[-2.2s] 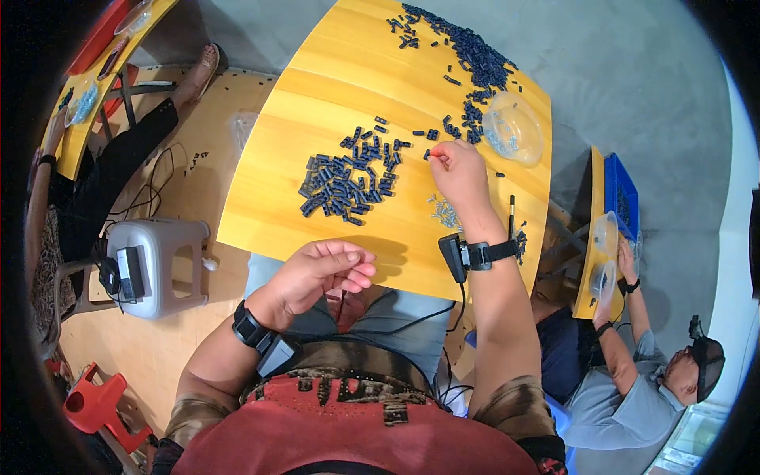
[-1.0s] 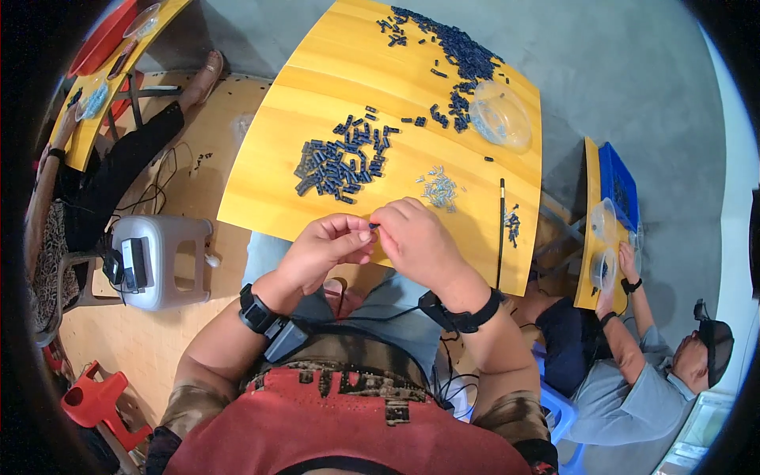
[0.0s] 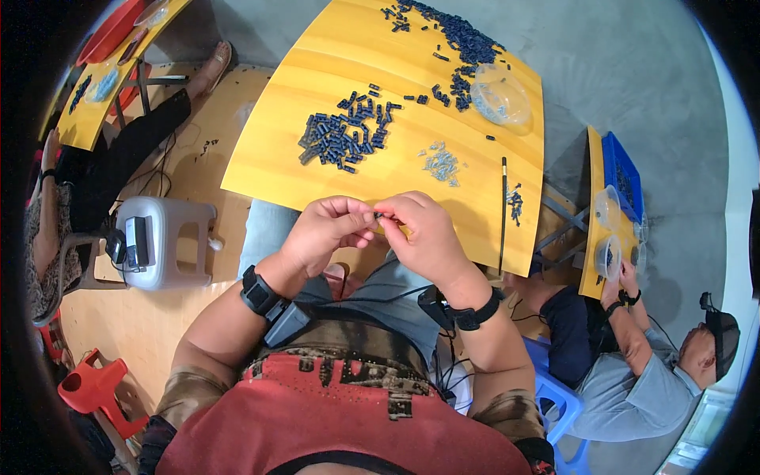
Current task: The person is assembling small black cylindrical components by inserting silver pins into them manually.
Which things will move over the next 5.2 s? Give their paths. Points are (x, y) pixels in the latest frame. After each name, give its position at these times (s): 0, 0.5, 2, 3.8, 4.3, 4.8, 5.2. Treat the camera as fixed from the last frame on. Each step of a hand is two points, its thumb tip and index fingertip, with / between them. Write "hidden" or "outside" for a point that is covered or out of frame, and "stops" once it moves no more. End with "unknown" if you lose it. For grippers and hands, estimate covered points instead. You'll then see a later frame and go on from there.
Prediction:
small black cylindrical component: (378, 215) (377, 217) (376, 211) (375, 212) (366, 205) stops
right hand: (386, 223)/(382, 213) (385, 221)/(383, 212) (376, 223)/(380, 206) (388, 226)/(393, 210) (474, 192)/(477, 190) (470, 171)/(474, 167) (468, 172)/(470, 169)

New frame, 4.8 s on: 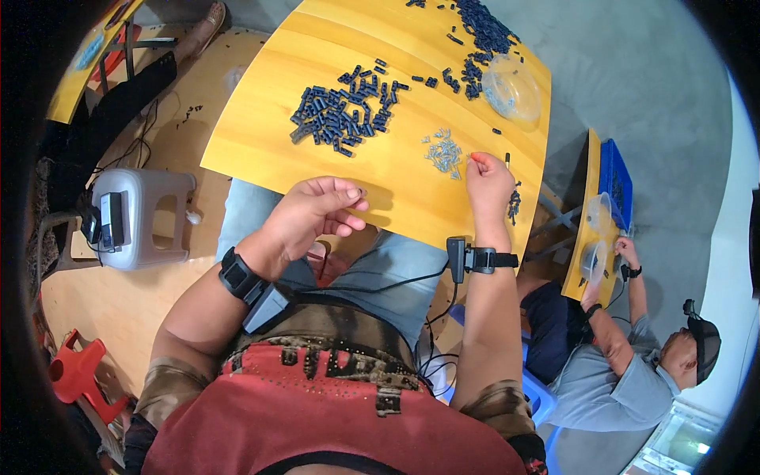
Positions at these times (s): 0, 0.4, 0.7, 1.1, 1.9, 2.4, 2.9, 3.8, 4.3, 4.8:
small black cylindrical component: (362, 192) (363, 193) (366, 196) (374, 208) hidden hidden (384, 203) (380, 203) (382, 205) (382, 210)
small silver pin: hidden hidden (448, 168) (379, 209) (379, 213) (378, 215) hidden hidden hidden hidden
left hand: (352, 191)/(359, 195) (352, 193)/(359, 197) (357, 198)/(362, 199) (368, 213)/(372, 213) (370, 235)/(370, 234) (372, 219)/(373, 222) (375, 201)/(380, 206) (370, 206)/(376, 207) (373, 210)/(378, 211) (374, 212)/(378, 213)
right hand: (471, 162)/(475, 159) (469, 163)/(472, 161) (448, 177)/(450, 172) (388, 215)/(390, 209) (383, 239)/(388, 236) (384, 218)/(383, 212) (376, 220)/(386, 196) (377, 220)/(384, 197) (379, 226)/(388, 200) (378, 226)/(386, 204)

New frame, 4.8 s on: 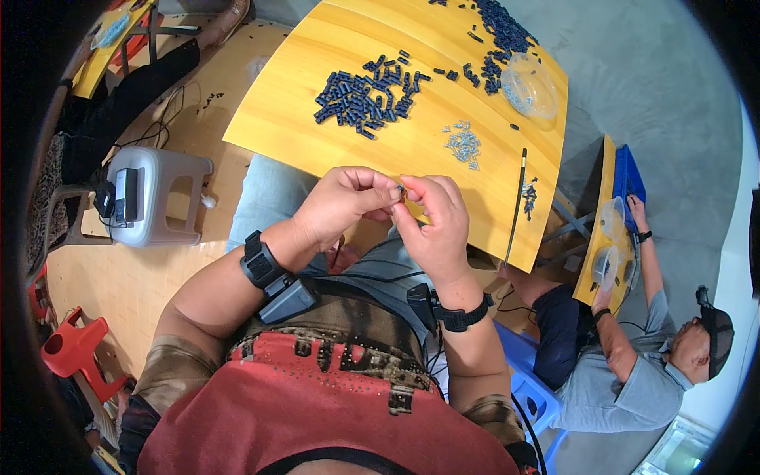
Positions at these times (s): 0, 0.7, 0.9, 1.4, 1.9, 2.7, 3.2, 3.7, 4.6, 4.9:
small black cylindrical component: (401, 191) (403, 189) (401, 174) (402, 166) (397, 167) (393, 167) (394, 169) (398, 222) (399, 245) (401, 240)
small black plastic piece: hidden hidden hidden hidden hidden hidden (423, 184) (421, 221) (405, 246) (406, 242)
left hand: (393, 193)/(397, 195) (394, 188)/(398, 193) (391, 173)/(394, 180) (393, 167)/(395, 171) (387, 169)/(393, 169) (382, 167)/(390, 169) (385, 168)/(390, 172) (391, 224)/(393, 222) (387, 252)/(392, 248) (388, 251)/(392, 246)
right hand: (397, 207)/(406, 184) (407, 208)/(415, 186) (466, 176)/(473, 161) (495, 106)/(495, 104) (490, 101)/(490, 100) (486, 108)/(490, 108) (422, 190)/(424, 184) (426, 227)/(427, 218) (410, 252)/(411, 242) (412, 248)/(413, 240)

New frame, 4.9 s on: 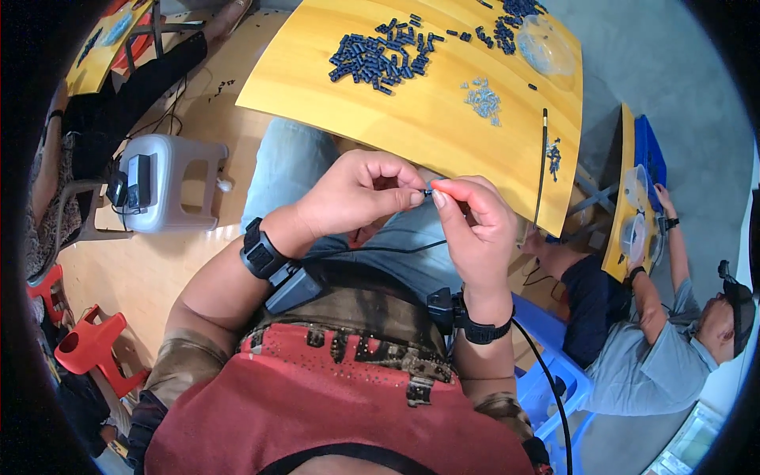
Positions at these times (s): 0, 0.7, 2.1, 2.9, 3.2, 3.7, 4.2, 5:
small black cylindrical component: (425, 192) (414, 182) (411, 171) (417, 182) (416, 187) hidden hidden hidden
small black plastic piece: (431, 191) (418, 181) hidden hidden hidden hidden hidden hidden
left hand: (412, 204)/(416, 201) (407, 186)/(406, 186) (403, 170)/(408, 180) (405, 180)/(411, 192) (407, 185)/(408, 194) (408, 181)/(410, 191) (410, 173)/(417, 181) (410, 174)/(414, 182)
right hand: (438, 197)/(439, 189) (426, 184)/(425, 180) (404, 193)/(414, 161) (408, 203)/(416, 171) (407, 207)/(413, 178) (412, 199)/(423, 172) (417, 189)/(430, 179) (418, 187)/(429, 185)

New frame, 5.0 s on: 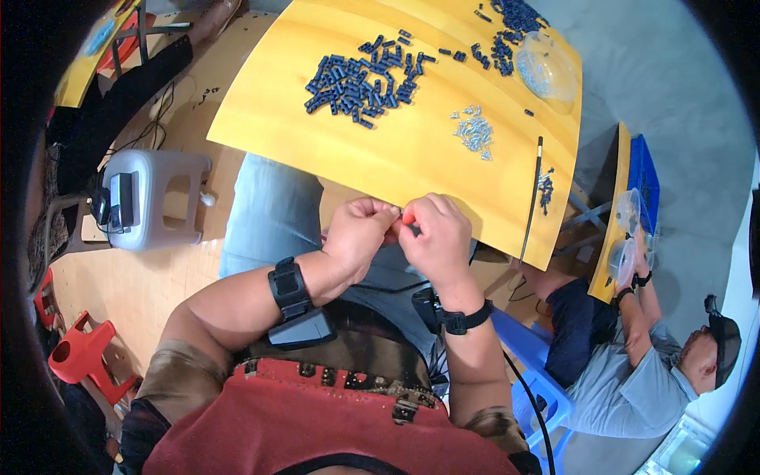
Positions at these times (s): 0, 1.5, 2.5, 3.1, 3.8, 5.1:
small black cylindrical component: (444, 51) (444, 51) (444, 51) (444, 51) (437, 79) (403, 200)
left hand: (393, 208)/(398, 216) (404, 240)/(407, 245) (362, 187)/(380, 192) (368, 174)/(385, 181) (370, 176)/(386, 186) (387, 206)/(399, 203)
right hand: (401, 225)/(412, 224) (514, 275)/(518, 270) (476, 90)/(479, 90) (451, 63)/(453, 56) (448, 88)/(451, 87) (415, 204)/(413, 195)

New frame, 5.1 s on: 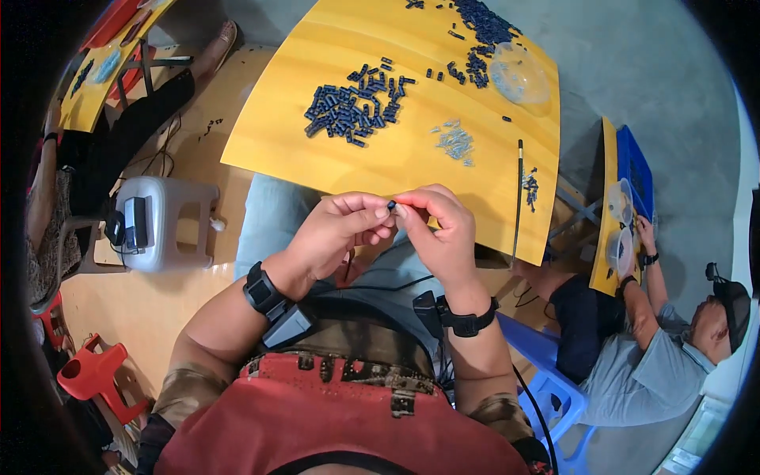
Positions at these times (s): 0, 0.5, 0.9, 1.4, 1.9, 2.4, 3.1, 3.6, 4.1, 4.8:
small black cylindrical component: (391, 205) (394, 214) (393, 215) (393, 213) (390, 215) (390, 221) (393, 210) (381, 195) stops
left hand: (379, 213)/(389, 211) (382, 215)/(392, 220) (378, 212)/(390, 220) (374, 205)/(388, 212) (380, 216)/(390, 210) (382, 215)/(386, 219) (383, 211)/(389, 215) (371, 199)/(381, 202) stops
right hand: (403, 209)/(400, 201) (404, 219)/(400, 208) (401, 223)/(401, 211) (401, 225)/(406, 215) (389, 230)/(395, 221) (389, 234)/(395, 218) (452, 181)/(458, 175) (444, 151)/(443, 149) (438, 162)/(439, 158) (434, 166)/(435, 164)

